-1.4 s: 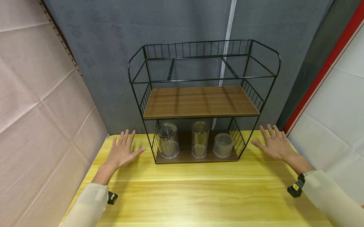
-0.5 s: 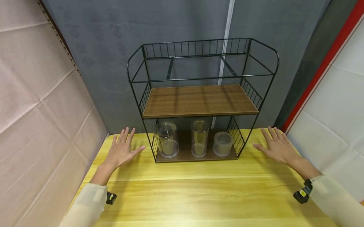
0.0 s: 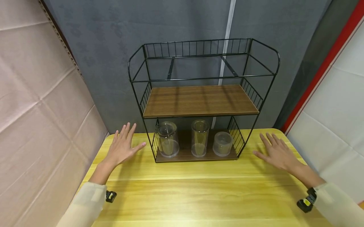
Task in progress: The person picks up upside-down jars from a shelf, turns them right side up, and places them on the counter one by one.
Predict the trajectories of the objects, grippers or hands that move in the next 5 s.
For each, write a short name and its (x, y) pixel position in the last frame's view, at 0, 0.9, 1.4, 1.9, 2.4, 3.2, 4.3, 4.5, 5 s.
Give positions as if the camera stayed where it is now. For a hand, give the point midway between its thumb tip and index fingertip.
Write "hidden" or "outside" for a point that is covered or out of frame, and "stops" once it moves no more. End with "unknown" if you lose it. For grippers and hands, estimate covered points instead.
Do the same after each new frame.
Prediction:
short frosted plastic jar: (222, 144) (222, 144) (222, 144) (222, 144) (222, 144) (221, 144) (220, 147) (220, 149) (220, 151)
left hand: (138, 134) (139, 117) (142, 105) (146, 98) (150, 99) (150, 100) (145, 102) (140, 102) (129, 117)
right hand: (258, 144) (251, 158) (242, 166) (231, 159) (225, 144) (220, 139) (221, 143) (220, 144) (221, 146)

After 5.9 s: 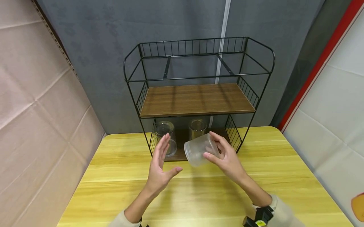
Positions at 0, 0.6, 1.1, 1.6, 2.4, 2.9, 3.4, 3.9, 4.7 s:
short frosted plastic jar: (201, 150) (192, 149) (191, 150) (181, 154) (158, 169) (151, 173) (147, 175) (144, 175) (143, 174)
left hand: (172, 151) (184, 151) (182, 151) (173, 154) (156, 167) (150, 171) (146, 173) (144, 172) (156, 159)
right hand: (208, 144) (200, 144) (199, 147) (216, 142) (254, 126) (260, 110) (251, 103) (248, 100) (246, 100)

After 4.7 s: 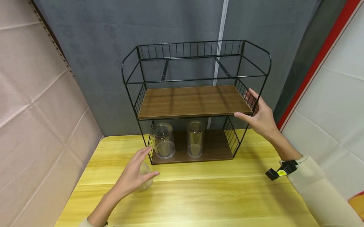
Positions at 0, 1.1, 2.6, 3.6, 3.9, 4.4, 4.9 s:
tall narrow clear jar: (195, 139) (195, 139) (197, 140) (200, 148) (202, 148) (202, 145) (203, 143)
left hand: (155, 161) (187, 135) (198, 128) (193, 134) (187, 136) (175, 136) (170, 136)
right hand: (244, 102) (243, 103) (244, 103) (248, 114) (246, 127) (228, 145) (221, 142)

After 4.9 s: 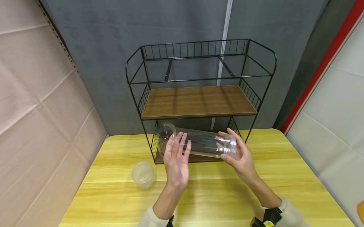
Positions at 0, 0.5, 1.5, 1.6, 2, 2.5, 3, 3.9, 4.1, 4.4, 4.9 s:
tall narrow clear jar: (205, 143) (207, 144) (224, 148) (226, 148) (236, 149) (246, 158) (254, 160) stops
left hand: (173, 136) (176, 139) (133, 119) (132, 116) (139, 107) (145, 102) (148, 101) stops
right hand: (225, 143) (228, 142) (244, 141) (245, 141) (248, 142) (251, 149) (258, 150) (254, 151) (256, 151) (255, 150) (230, 153)

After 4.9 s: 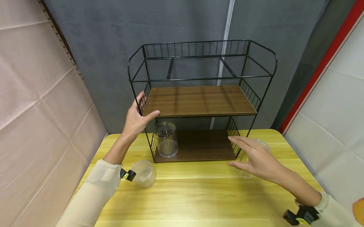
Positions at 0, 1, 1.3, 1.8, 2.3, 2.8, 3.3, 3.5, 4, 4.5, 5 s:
large wide clear jar: (167, 139) (167, 139) (167, 139) (167, 139) (166, 139) (166, 140) (168, 144) (169, 147) (175, 152) (185, 151) (189, 148)
left hand: (150, 100) (150, 101) (149, 101) (149, 101) (150, 101) (149, 101) (150, 101) (149, 102) (138, 110) (144, 132) (167, 147)
right hand: (230, 152) (187, 145) (180, 140) (172, 133) (166, 130) (165, 130) (167, 136) (168, 138) (176, 144) (189, 144) (205, 137)

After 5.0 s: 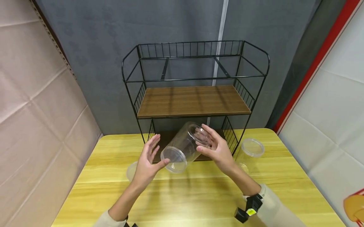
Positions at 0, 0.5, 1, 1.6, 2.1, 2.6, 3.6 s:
large wide clear jar: (184, 148) (186, 142) (186, 142) (186, 145) (180, 147) (176, 152) (180, 165)
left hand: (162, 147) (167, 151) (171, 151) (166, 149) (161, 147) (166, 150) (175, 159)
right hand: (200, 137) (210, 131) (210, 135) (218, 139) (248, 117) (253, 108) (246, 103)

